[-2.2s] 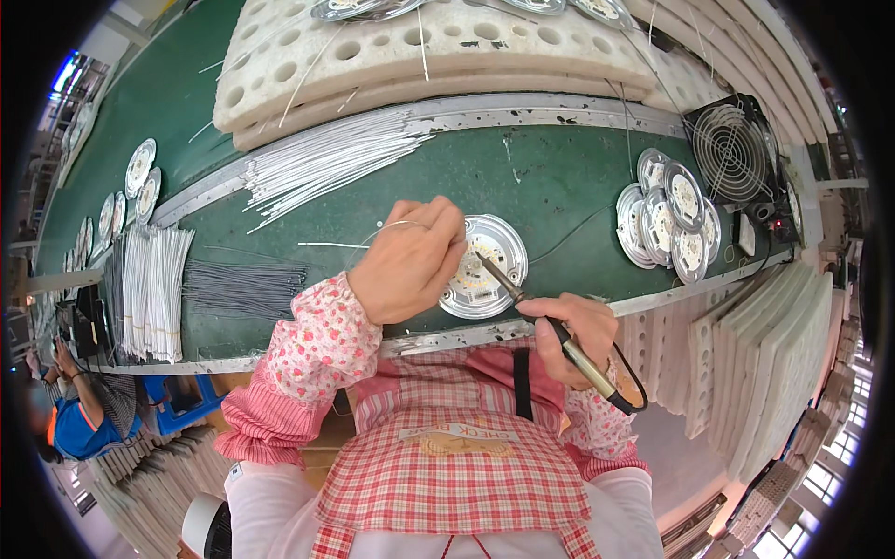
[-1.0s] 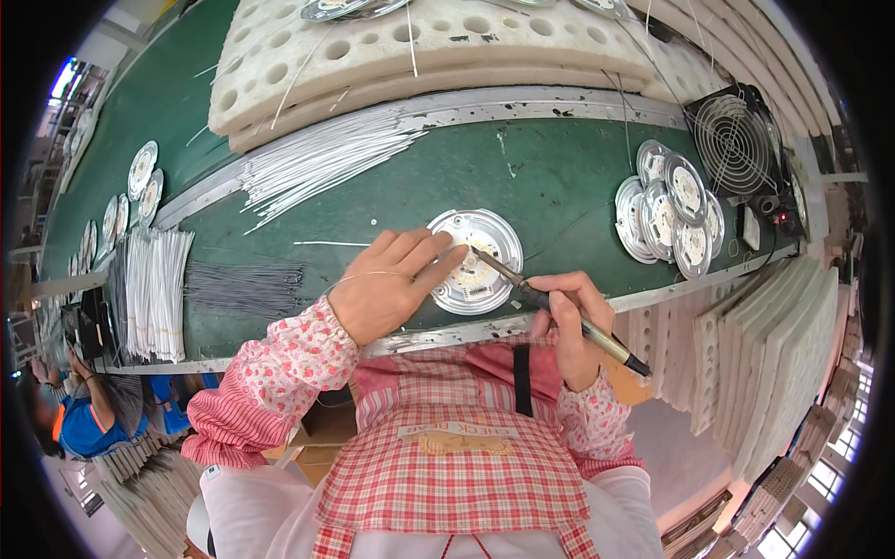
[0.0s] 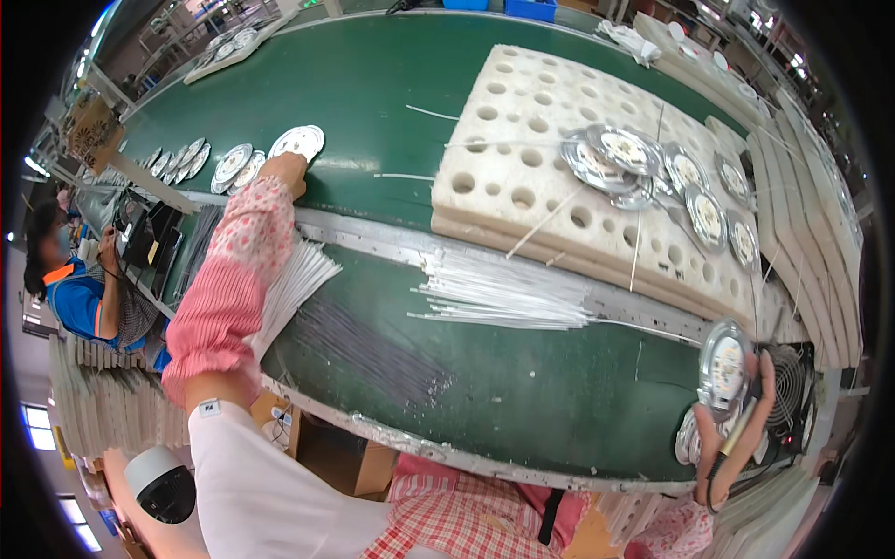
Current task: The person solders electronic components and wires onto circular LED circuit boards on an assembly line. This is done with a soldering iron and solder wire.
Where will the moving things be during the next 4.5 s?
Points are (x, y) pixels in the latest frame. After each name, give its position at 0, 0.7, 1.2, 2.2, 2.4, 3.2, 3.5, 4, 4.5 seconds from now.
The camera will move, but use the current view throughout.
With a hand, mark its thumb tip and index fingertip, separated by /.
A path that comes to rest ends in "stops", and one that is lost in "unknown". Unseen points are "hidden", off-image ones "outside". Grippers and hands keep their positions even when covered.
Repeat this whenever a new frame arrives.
soldering iron: (741, 419) (758, 202) (767, 523) (601, 460) (596, 455) (575, 390) (634, 438) (628, 432) (617, 433)
thin solder wire: hidden hidden hidden (529, 425) (492, 441) (427, 339) (522, 375) (518, 391) (505, 394)
round LED board: (724, 369) (734, 179) (741, 187) stops
round LED board: (296, 144) (295, 152) (298, 154) (575, 397) (571, 400) (554, 403) (605, 437) (601, 440) (583, 437)
round LED board: hidden (303, 149) (316, 155) (668, 403) stops
round LED board: hidden hidden (328, 154) (658, 393) stops
dark gray lead wire: hidden hidden hidden hidden hidden hidden (568, 405) (558, 420) (546, 424)
left hand: (296, 182)/(298, 170) (294, 148)/(274, 139) (304, 156)/(292, 129) (557, 451)/(570, 427) (519, 463)/(514, 456) (474, 373)/(470, 368) (566, 411)/(568, 402) (570, 431)/(581, 420) (558, 432)/(569, 423)
right hand: (700, 415)/(765, 358) (727, 192)/(763, 165) (764, 496)/(802, 474) (583, 458)/(600, 445) (562, 463)/(576, 461) (521, 426)/(575, 373) (629, 469)/(622, 382) (615, 485)/(620, 385) (540, 479)/(610, 403)

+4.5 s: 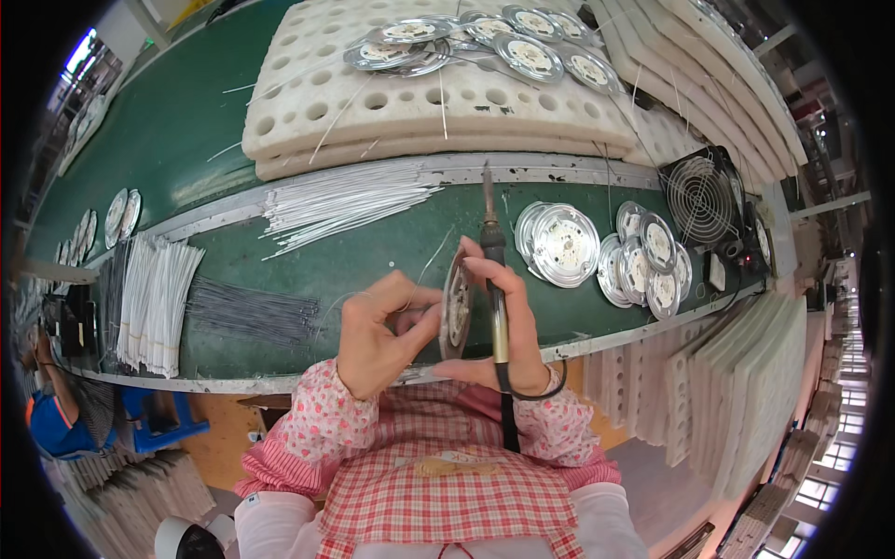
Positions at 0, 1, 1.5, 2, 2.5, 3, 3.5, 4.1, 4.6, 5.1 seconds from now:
soldering iron: (496, 286) (508, 299) (532, 334) (534, 331) (541, 331) (517, 298) (519, 305) (521, 300) (499, 316) (495, 273)
thin solder wire: (361, 293) (342, 275) (358, 291) (378, 290) (366, 319) (372, 268) (328, 195) (376, 285) (378, 288) (364, 297)
round LED board: (456, 303) (453, 290) (453, 290) (453, 290) (453, 290) (459, 291) (470, 284) (475, 266) (471, 287) (457, 278)
dark gray lead wire: (420, 309) hidden hidden hidden hidden hidden (403, 282) hidden hidden (379, 245)
white lead wire: hidden hidden hidden hidden hidden hidden (353, 207) (393, 284) (375, 288) (351, 308)
left hand: (438, 313)/(443, 299) (412, 272)/(402, 268) (433, 319)/(420, 328) (444, 311)/(440, 311) (412, 318)/(444, 289) (419, 309)/(452, 273) (384, 207)/(380, 196) (450, 288)/(455, 277) (450, 296)/(457, 281) (431, 296)/(431, 290)
right hand: (438, 368)/(471, 258) (466, 325)/(491, 271) (517, 335)/(504, 322) (518, 329)/(505, 317) (506, 337)/(508, 297) (476, 324)/(496, 271) (504, 313)/(502, 282) (489, 295)/(500, 266) (459, 335)/(482, 282) (433, 334)/(483, 227)

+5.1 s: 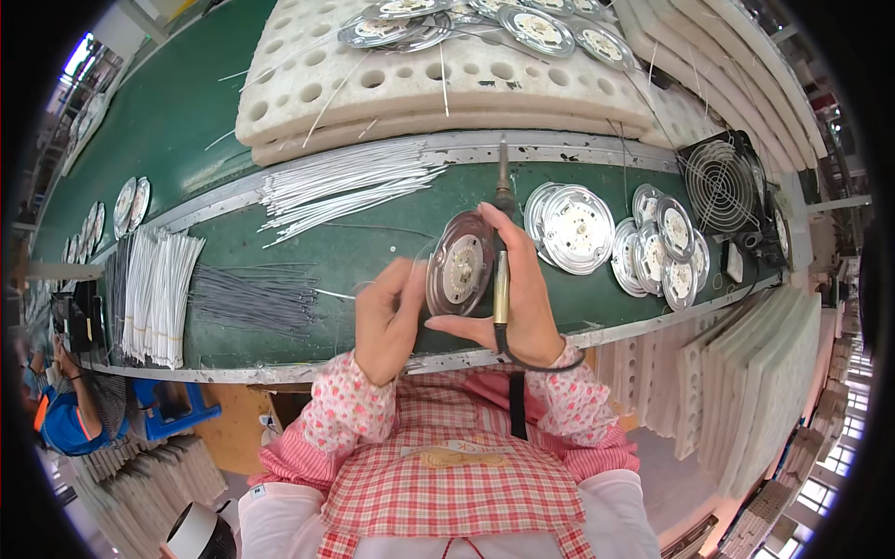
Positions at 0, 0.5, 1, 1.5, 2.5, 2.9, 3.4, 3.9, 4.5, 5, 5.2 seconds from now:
soldering iron: (502, 259) (505, 288) (522, 337) (529, 320) (542, 290) (542, 305) (523, 277) (608, 226) (534, 284) (518, 283) (518, 286)
thin solder wire: (364, 284) (341, 257) (353, 272) (359, 280) (371, 287) (359, 294) hidden hidden (357, 254) (360, 270) (360, 276)
round LED board: (460, 264) (443, 279) (444, 276) (444, 276) (444, 276) (444, 276) (451, 242) (355, 56) stops
round LED board: (576, 229) (576, 229) (576, 229) (576, 229) (576, 229) (576, 229) (576, 229) (579, 228) (487, 278) (482, 286) (485, 293)
dark gray lead wire: (378, 229) (442, 230) (505, 232) (505, 232) (505, 232) (505, 232) hidden hidden hidden hidden hidden
white lead wire: (350, 296) (320, 279) (260, 77) stops
dark gray lead wire: hidden hidden hidden hidden hidden hidden hidden hidden (406, 277) (430, 283) (432, 290)
left hand: (434, 282)/(434, 276) (428, 259)/(403, 257) (423, 298)/(421, 298) (431, 298)/(421, 299) (430, 295)/(427, 288) (408, 296)/(439, 268) (454, 220)/(450, 186) (312, 219)/(308, 208) (426, 277)/(423, 264) (449, 290)/(457, 274) (448, 296)/(460, 281)
right hand: (436, 322)/(488, 209) (469, 317)/(496, 254) (508, 331)/(494, 315) (509, 316)/(494, 301) (526, 290)/(509, 282) (498, 304)/(503, 266) (463, 311)/(523, 217) (560, 258)/(604, 188) (539, 282)/(492, 223) (521, 313)/(495, 226) (523, 320)/(495, 229)

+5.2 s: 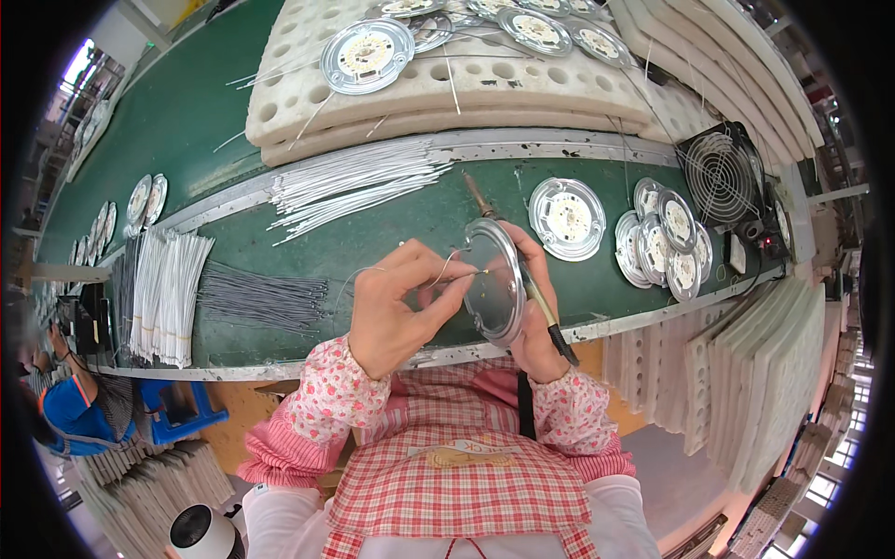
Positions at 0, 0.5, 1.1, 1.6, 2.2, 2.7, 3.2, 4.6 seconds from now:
soldering iron: (526, 275) (506, 275) (557, 298) (545, 295) (545, 295) (501, 289) (551, 288) (523, 264)
thin solder wire: (372, 268) (363, 276) (341, 252) (379, 277) (376, 292) (370, 237) (335, 173) (399, 265)
round LED board: (494, 282) (467, 284) (455, 262) (455, 262) (455, 262) (463, 273) (503, 273) (497, 270)
dark gray lead wire: (442, 281) (416, 291) hidden hidden hidden hidden (474, 260) hidden
left hand: (458, 287)/(469, 272) (442, 292)/(445, 274) (418, 250)/(398, 240) (435, 288)/(435, 275) (421, 292)/(445, 259) (425, 231)/(428, 214) (413, 185)/(406, 177) (494, 264)/(475, 258)
right hand: (532, 306)/(502, 223) (431, 333)/(494, 237) (523, 296)/(527, 268) (533, 288)/(517, 284) (535, 282)/(517, 278) (458, 328)/(488, 250) (518, 302)/(531, 271) (467, 303)/(521, 209)

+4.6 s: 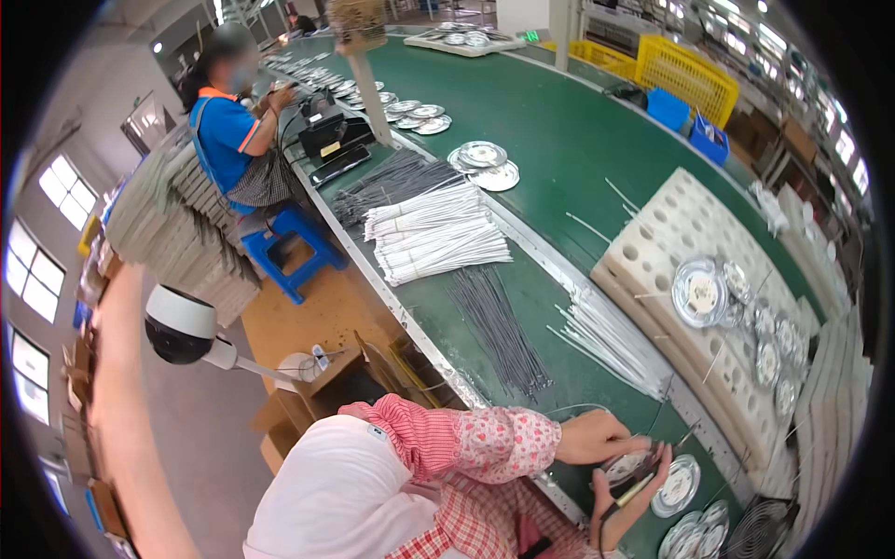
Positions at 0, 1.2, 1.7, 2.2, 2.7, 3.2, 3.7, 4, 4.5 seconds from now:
soldering iron: (640, 478) (648, 507) (615, 525) (607, 527) (604, 533) (625, 484) (669, 501) (664, 483) (651, 503)
thin solder wire: (576, 407) hidden (577, 406) (575, 422) (557, 413) (604, 383) (538, 332) (501, 305) (561, 359)
round LED board: (628, 468) (602, 462) (602, 462) (602, 462) (602, 462) (612, 462) (738, 305) (737, 320) (737, 320)
round LED board: (677, 485) (677, 485) (677, 485) (677, 485) (677, 485) (677, 485) (676, 478) (653, 470) (640, 472)
left hand: (624, 462)/(614, 449) (603, 453)/(599, 444) (585, 457)/(580, 450) (582, 461)/(589, 457) (567, 453)/(608, 455) (607, 449)/(634, 431) (729, 302)/(717, 294) (529, 363)/(537, 352) (614, 420)/(618, 415)
right hand: (594, 469)/(668, 448) (642, 499)/(667, 480) (611, 511)/(617, 503) (610, 513)/(609, 505) (609, 520)/(613, 511) (566, 481)/(646, 461) (646, 488)/(699, 471) (629, 479)/(684, 455) (648, 482)/(671, 447)

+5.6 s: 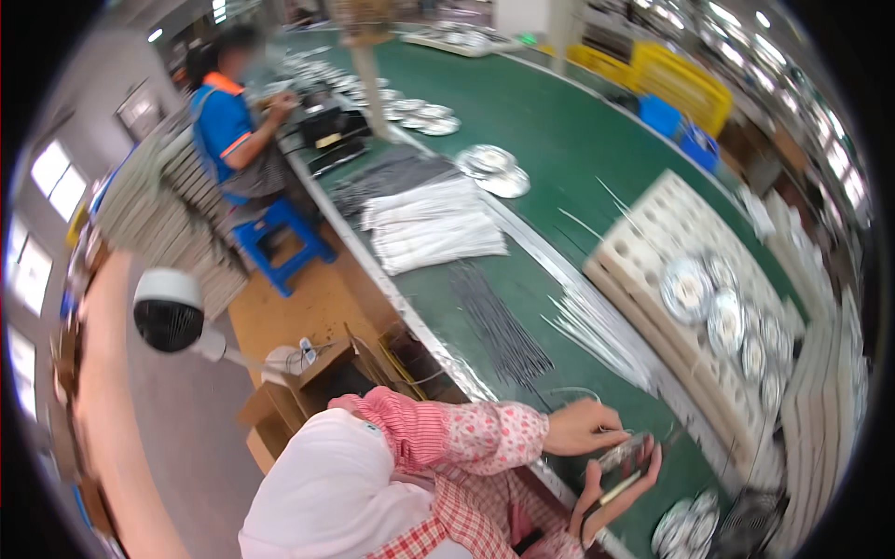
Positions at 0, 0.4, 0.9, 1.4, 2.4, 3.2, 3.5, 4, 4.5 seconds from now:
soldering iron: (629, 479) (620, 462) (615, 487) (617, 504) (608, 508) (598, 480) (595, 521) (629, 488) (628, 481)
thin solder wire: (571, 390) (570, 389) (565, 402) (555, 384) (558, 404) (593, 357) (625, 334) (609, 363) (586, 400)
round LED board: (625, 458) (607, 440) (600, 446) (600, 446) (600, 446) (593, 456) (584, 488) (621, 442) (620, 445)
dark gray lead wire: (604, 432) hidden hidden hidden hidden hidden (558, 438) (585, 403) (611, 363)
white lead wire: hidden hidden hidden hidden hidden hidden (618, 354) (574, 376) (576, 401)
left hand: (619, 443)/(610, 439) (610, 446)/(605, 422) (580, 468)/(582, 455) (575, 434)/(574, 428) (576, 442)/(583, 439) (611, 403)/(616, 399) (640, 372)/(642, 369) (622, 417)/(625, 411) (606, 444)/(615, 438)
right hand: (589, 460)/(656, 446) (578, 452)/(645, 439) (608, 481)/(610, 477) (616, 488)/(622, 480) (609, 494)/(608, 489) (555, 476)/(619, 454) (580, 512)/(605, 497) (625, 460)/(642, 452) (617, 461)/(636, 455)

